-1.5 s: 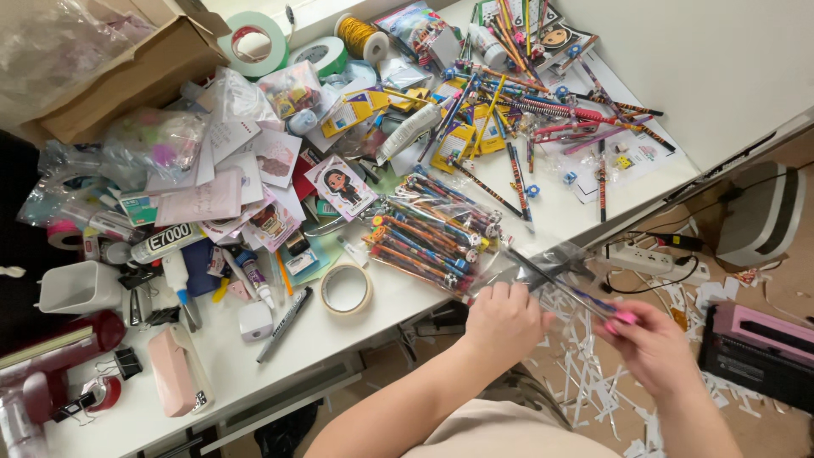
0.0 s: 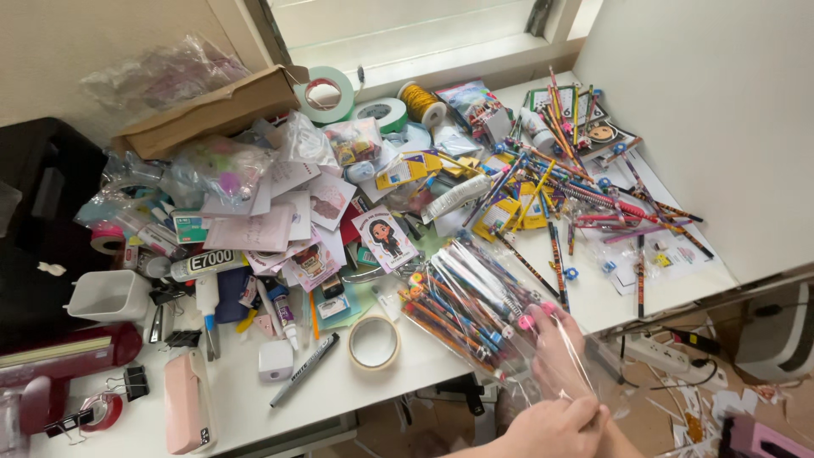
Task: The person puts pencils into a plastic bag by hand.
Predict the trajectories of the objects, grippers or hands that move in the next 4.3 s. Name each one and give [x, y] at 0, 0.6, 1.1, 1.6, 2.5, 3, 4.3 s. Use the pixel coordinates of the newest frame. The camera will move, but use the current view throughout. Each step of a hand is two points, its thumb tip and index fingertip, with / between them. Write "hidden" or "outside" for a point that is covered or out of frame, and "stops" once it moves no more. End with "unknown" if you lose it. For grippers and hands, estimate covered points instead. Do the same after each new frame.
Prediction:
clear plastic bag of pencils: [490, 321] [483, 300] [467, 276] stops
small bunch of patterned pencils: [499, 290] [500, 278] [490, 260] [490, 260] hidden hidden hidden
left hand: [610, 424]/[616, 410] [519, 302]/[501, 271] [534, 306]/[517, 275] [531, 304]/[520, 271] [536, 314]/[519, 271] [532, 309]/[517, 274] [504, 218]/[522, 222]
right hand: [541, 314]/[550, 311] [523, 315]/[529, 302] [524, 334]/[524, 328] unknown

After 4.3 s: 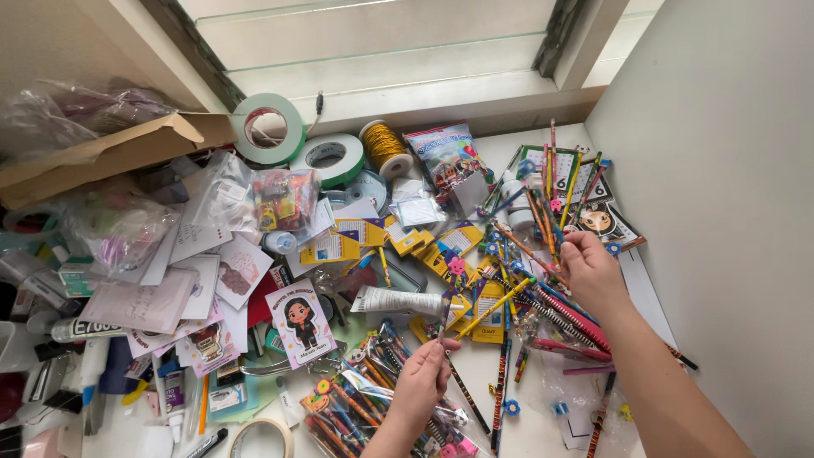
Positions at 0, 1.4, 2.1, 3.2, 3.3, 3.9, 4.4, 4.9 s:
large bunch of pencils with eraser toppers: [448, 312] [394, 319] [459, 332] [440, 337] [462, 342] [411, 358] [398, 360] [400, 351]
orange pencil: [544, 226] [544, 226] [544, 226] [544, 226] [544, 226] [544, 226] [561, 203] [592, 196]
left hand: [439, 348]/[463, 353] [407, 360]/[423, 355] [466, 376]/[477, 368] [459, 376]/[465, 362] [474, 379]/[479, 364] [434, 398]/[434, 383] [418, 397]/[416, 381] [424, 394]/[421, 377]
right hand: [565, 253]/[560, 257] [522, 296]/[524, 306] [474, 373]/[475, 364] [516, 317]/[500, 312] [487, 337]/[472, 336] [522, 245]/[530, 237] [571, 237]/[568, 239] [551, 239]/[555, 246]

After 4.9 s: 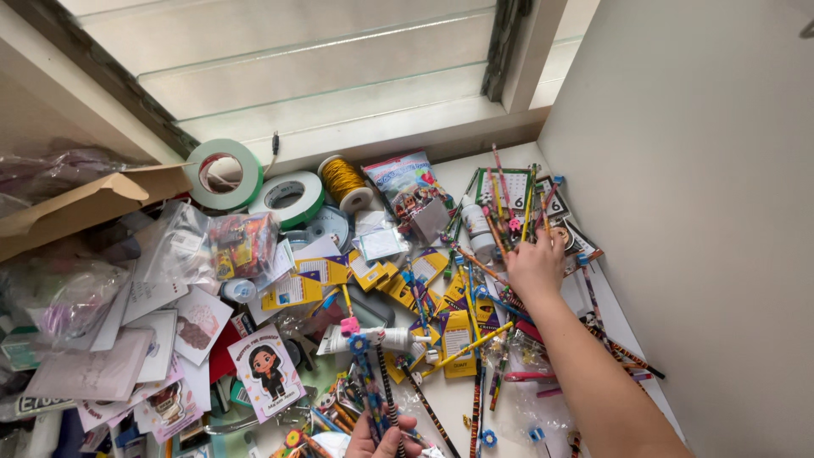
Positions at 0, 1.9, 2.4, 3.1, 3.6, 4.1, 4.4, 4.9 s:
large bunch of pencils with eraser toppers: [373, 388] hidden [337, 397] [349, 432] [382, 428] [450, 445] outside outside
orange pencil: [544, 216] [560, 216] [550, 247] stops
right hand: [514, 259]/[520, 264] [559, 241]/[561, 242] [624, 354]/[621, 341] [615, 350]/[616, 350] [628, 316]/[631, 307] [491, 443]/[492, 432] [488, 446]/[482, 431] [520, 423]/[488, 424]

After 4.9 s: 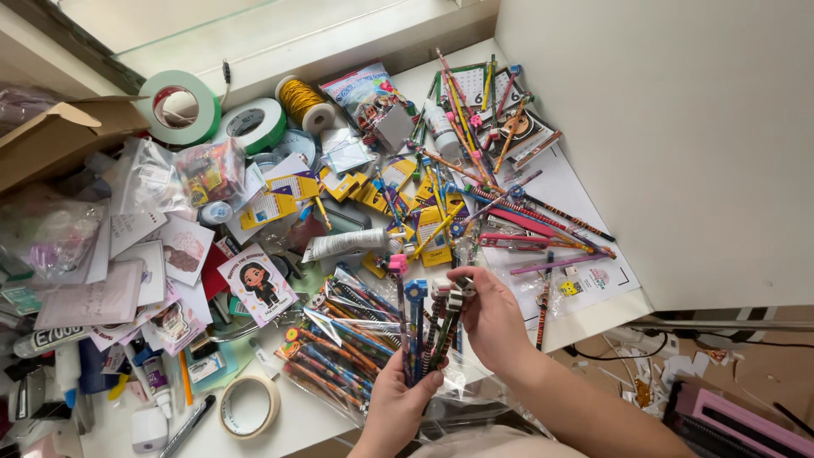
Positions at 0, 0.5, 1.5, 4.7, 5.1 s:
large bunch of pencils with eraser toppers: [426, 333] [421, 337] [324, 316] [285, 336] [319, 335]
pink pencil with pink topper: hidden hidden hidden [480, 98] [558, 225]
left hand: [445, 377]/[442, 361] [439, 381]/[433, 359] [345, 347]/[342, 337] [330, 363]/[320, 341] [353, 375]/[349, 347]
right hand: [481, 275]/[454, 282] [469, 291]/[457, 306] [562, 216]/[557, 207] [502, 106]/[514, 104] [577, 207]/[573, 203]

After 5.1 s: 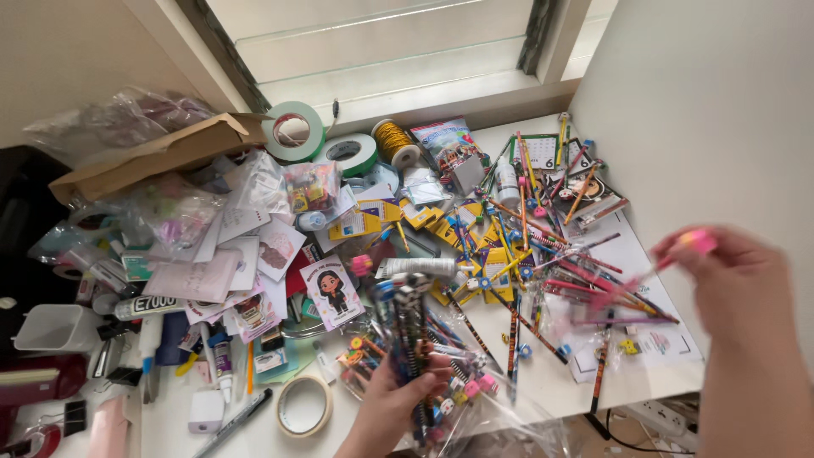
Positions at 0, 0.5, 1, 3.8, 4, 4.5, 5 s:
large bunch of pencils with eraser toppers: [407, 341] outside outside [414, 359] [481, 384] outside outside
pink pencil with pink topper: [646, 274] [460, 456] outside [636, 292] stops
left hand: [436, 383]/[432, 358] outside outside [447, 401]/[453, 380] [509, 439]/[514, 427] outside outside
right hand: [675, 256]/[672, 252] [455, 438]/[453, 435] outside [693, 318]/[664, 288] [642, 424]/[618, 401] outside outside

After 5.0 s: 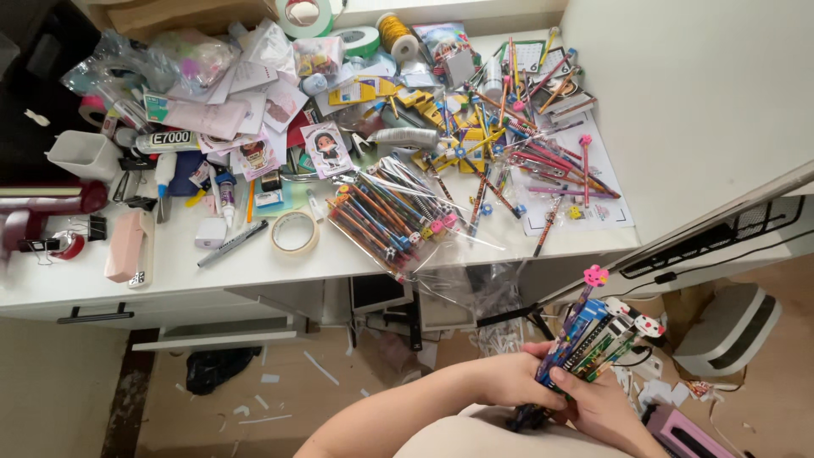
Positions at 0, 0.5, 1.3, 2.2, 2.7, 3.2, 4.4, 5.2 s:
clear plastic bag of pencils: [407, 223] [407, 223] [407, 223] [407, 223] [407, 223] [401, 233] [414, 229] [427, 246]
large bunch of pencils with eraser toppers: [579, 356] [626, 346] [566, 402] [561, 413] [576, 385] [528, 302] [425, 210] [434, 211]
left hand: [563, 414]/[570, 418] [585, 419]/[573, 394] [529, 435]/[525, 431] [519, 408]/[513, 402] [480, 290]/[490, 285] [441, 308]/[462, 261] [465, 297]/[495, 271] [411, 216]/[418, 195]
right hand: [555, 373]/[538, 360] [606, 348]/[603, 334] [616, 366]/[592, 349] [600, 440]/[615, 436] [615, 419]/[630, 417] [556, 335]/[568, 330] [439, 234]/[451, 225] [466, 220]/[468, 220]

